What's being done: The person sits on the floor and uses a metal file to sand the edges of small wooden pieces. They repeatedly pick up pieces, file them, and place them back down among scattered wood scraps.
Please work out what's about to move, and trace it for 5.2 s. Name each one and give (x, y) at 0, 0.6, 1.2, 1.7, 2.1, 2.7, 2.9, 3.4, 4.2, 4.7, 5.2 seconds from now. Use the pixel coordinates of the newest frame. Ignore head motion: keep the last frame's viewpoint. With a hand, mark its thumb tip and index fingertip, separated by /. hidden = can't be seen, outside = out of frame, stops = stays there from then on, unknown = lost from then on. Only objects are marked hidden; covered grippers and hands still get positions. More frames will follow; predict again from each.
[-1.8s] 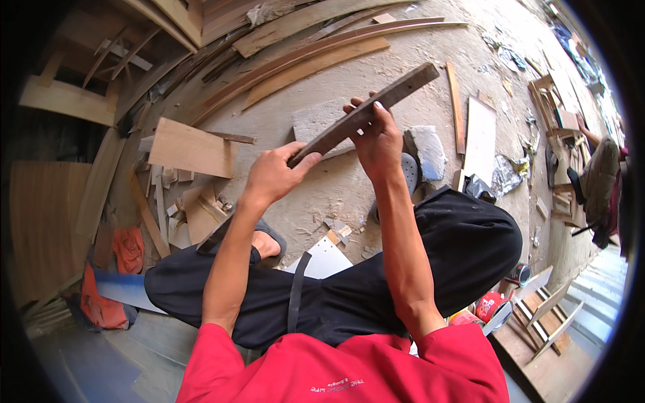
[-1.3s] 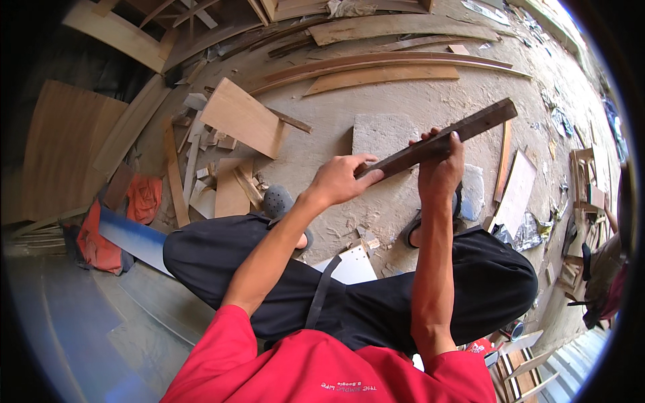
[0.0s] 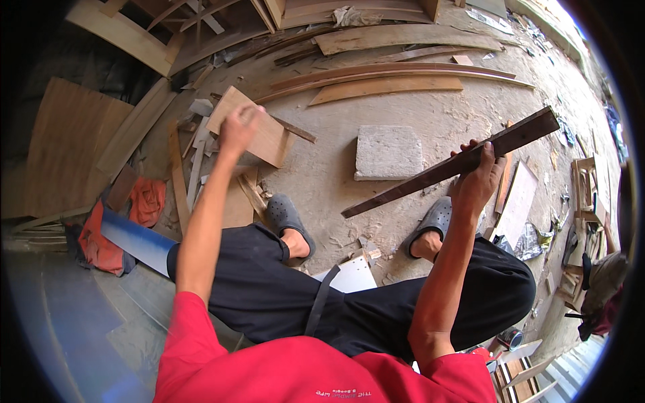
long dark wooden strip: (450, 167) (454, 177) (444, 171) (452, 171) (451, 171) (449, 166) (449, 164) (457, 170) (467, 186) (460, 179) (460, 179)
wooden panel with two legs attached: (252, 129) (248, 128) (253, 128) (279, 142) (276, 138) (286, 166) (286, 167) (302, 162) (318, 136) (308, 137) (303, 137)
left hand: (263, 112)/(252, 107) (228, 126)/(206, 122) (248, 132)/(222, 126) (238, 144)/(241, 152) (257, 151)/(256, 151) (232, 165)/(245, 170) (229, 160)/(242, 169) (255, 144)/(260, 157) (290, 132)/(288, 137) (269, 107)/(258, 114) (261, 116)/(247, 123)
right hand: (488, 146)/(487, 143) (485, 151)/(486, 147) (478, 141)/(476, 135) (477, 139)/(475, 132) (482, 143)/(480, 136) (477, 140)/(476, 133) (473, 140)/(473, 134) (480, 149)/(480, 145) (496, 166)/(496, 161) (491, 156)/(489, 155) (491, 154)/(490, 151)

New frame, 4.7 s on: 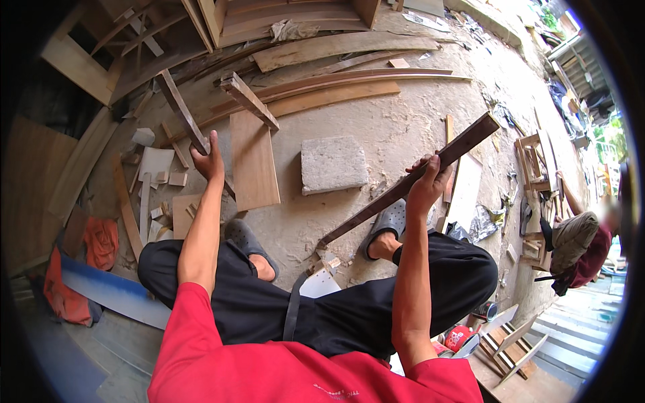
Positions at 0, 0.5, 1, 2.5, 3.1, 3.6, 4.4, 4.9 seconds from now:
long dark wooden strip: (408, 182) (409, 182) (405, 177) (388, 160) (386, 160) (379, 162) (408, 176) (408, 177)
wooden panel with two legs attached: (254, 159) (248, 159) (245, 158) (216, 159) (222, 158) (253, 162) (271, 201) (245, 176)
left hand: (214, 133)/(203, 141) (206, 142)/(192, 151) (207, 155)/(195, 155) (221, 167)/(209, 166) (216, 180)/(209, 172) (227, 184)/(227, 174) (239, 192)/(244, 186) (226, 160)/(222, 153)
right hand: (436, 158)/(435, 156) (436, 155)/(435, 152) (430, 151)/(429, 149) (410, 129)/(410, 126) (411, 127)/(409, 126) (399, 125)/(395, 130) (438, 148)/(435, 149) (436, 149)/(434, 149)

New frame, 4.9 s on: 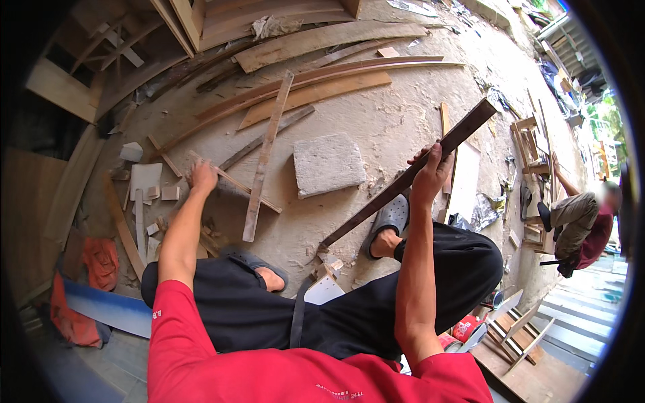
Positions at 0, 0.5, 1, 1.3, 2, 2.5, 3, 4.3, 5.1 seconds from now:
long dark wooden strip: (408, 177) (379, 169) (410, 202) (421, 227) (376, 223) (404, 226) (410, 238) (435, 258) (369, 204)
wooden panel with two legs attached: (237, 184) (217, 170) stops
left hand: (216, 169)/(212, 162) (315, 151)/(306, 131) (411, 154)/(416, 117) (420, 167)/(433, 135) (289, 125)/(322, 134) (312, 126)/(341, 146) (330, 134)/(360, 154) (406, 172)/(414, 188) (320, 117)/(359, 120)
right hand: (437, 147)/(433, 146) (391, 139)/(390, 138) (415, 162)/(400, 145) (422, 190)/(410, 177) (346, 221)/(341, 207) (365, 225)/(364, 210) (380, 235)/(380, 223) (396, 240)/(393, 231) (382, 264)/(395, 255)

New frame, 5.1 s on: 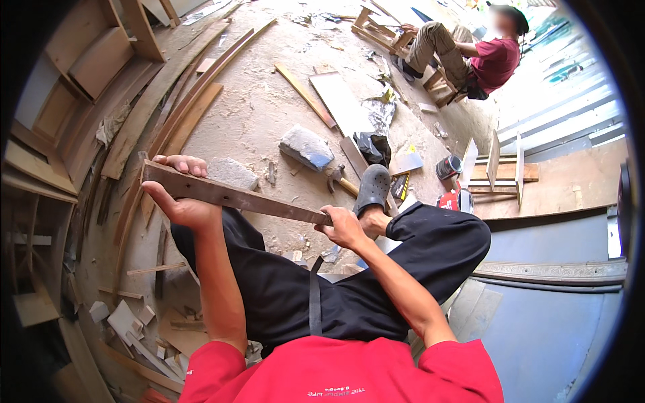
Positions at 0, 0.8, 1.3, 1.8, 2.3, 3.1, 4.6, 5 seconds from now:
long dark wooden strip: (247, 200) (290, 149) (327, 156) (408, 169) (416, 194) (425, 181) stops
left hand: (142, 187)/(171, 159) (163, 175)/(177, 166) (214, 148)/(215, 148) (281, 135)/(278, 135) (265, 150)/(259, 151) (272, 152)/(264, 151) (257, 179)/(248, 176) (261, 178)/(251, 175)
right hand: (321, 227)/(324, 211) (321, 172)/(327, 162) (341, 187)/(349, 177) (409, 217)/(416, 213) (403, 245)/(404, 248) (391, 218)/(395, 220) (383, 180)/(386, 184) (383, 181)/(383, 184)

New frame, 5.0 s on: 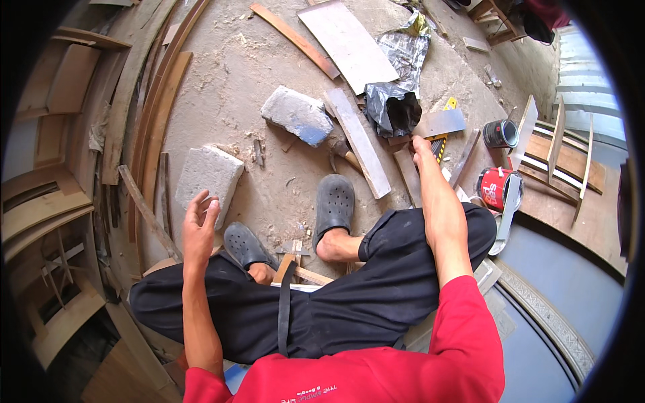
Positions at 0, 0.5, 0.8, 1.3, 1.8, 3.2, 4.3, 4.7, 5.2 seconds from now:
short narrow wood scrap: (408, 173) (405, 159) (366, 150) (356, 155) (407, 154) hidden (409, 183) (409, 183) hidden
flat board with blue-grey end: (430, 126) (430, 126) (430, 126) (430, 126) (430, 126) (417, 122) (410, 144) (406, 140) (406, 149)
left hand: (213, 204)/(207, 193) (212, 203)/(206, 192) (212, 204)/(206, 188) (221, 203)/(213, 187) (227, 203)/(218, 189) (219, 213)/(210, 199) (222, 220)/(214, 203) (221, 220)/(213, 204) (312, 185)/(304, 182)
right hand: (407, 136)/(407, 138) (397, 161)/(411, 152) (413, 146)/(408, 152) (368, 138)/(402, 154) (402, 162)/(420, 151) (386, 131)/(386, 139) (349, 174)/(370, 153) (364, 161)/(377, 156) (393, 167)/(403, 167)

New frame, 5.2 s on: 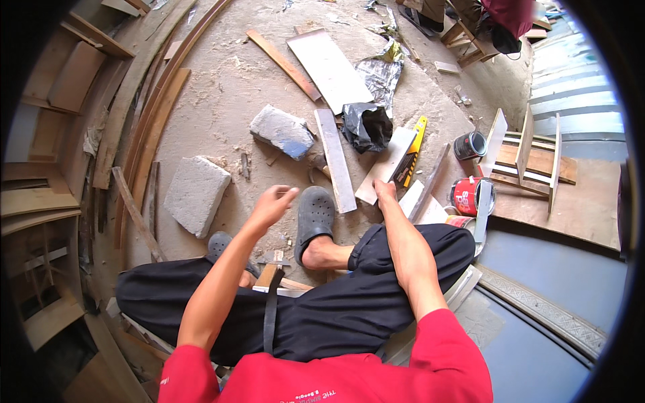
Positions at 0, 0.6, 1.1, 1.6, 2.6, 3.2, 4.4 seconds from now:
flat board with blue-grey end: (386, 165) (375, 173) (400, 157) (276, 80) (238, 140) (238, 165) (238, 165)
pale whitish wooden plank: (335, 160) (329, 154) (288, 149) (181, 155) (185, 228) (189, 233) (173, 226)
left hand: (296, 191)/(289, 190) (340, 185)/(330, 184) (291, 171)/(284, 173) (201, 170)/(191, 172) (203, 239)/(193, 241) (212, 243)/(205, 246) (176, 325)/(177, 324)
right hand: (373, 182)/(383, 184) (368, 196)/(372, 195) (397, 175)/(405, 174) (299, 100)/(311, 96) (248, 145)/(257, 140) (253, 182)/(263, 178) (186, 230)/(167, 211)

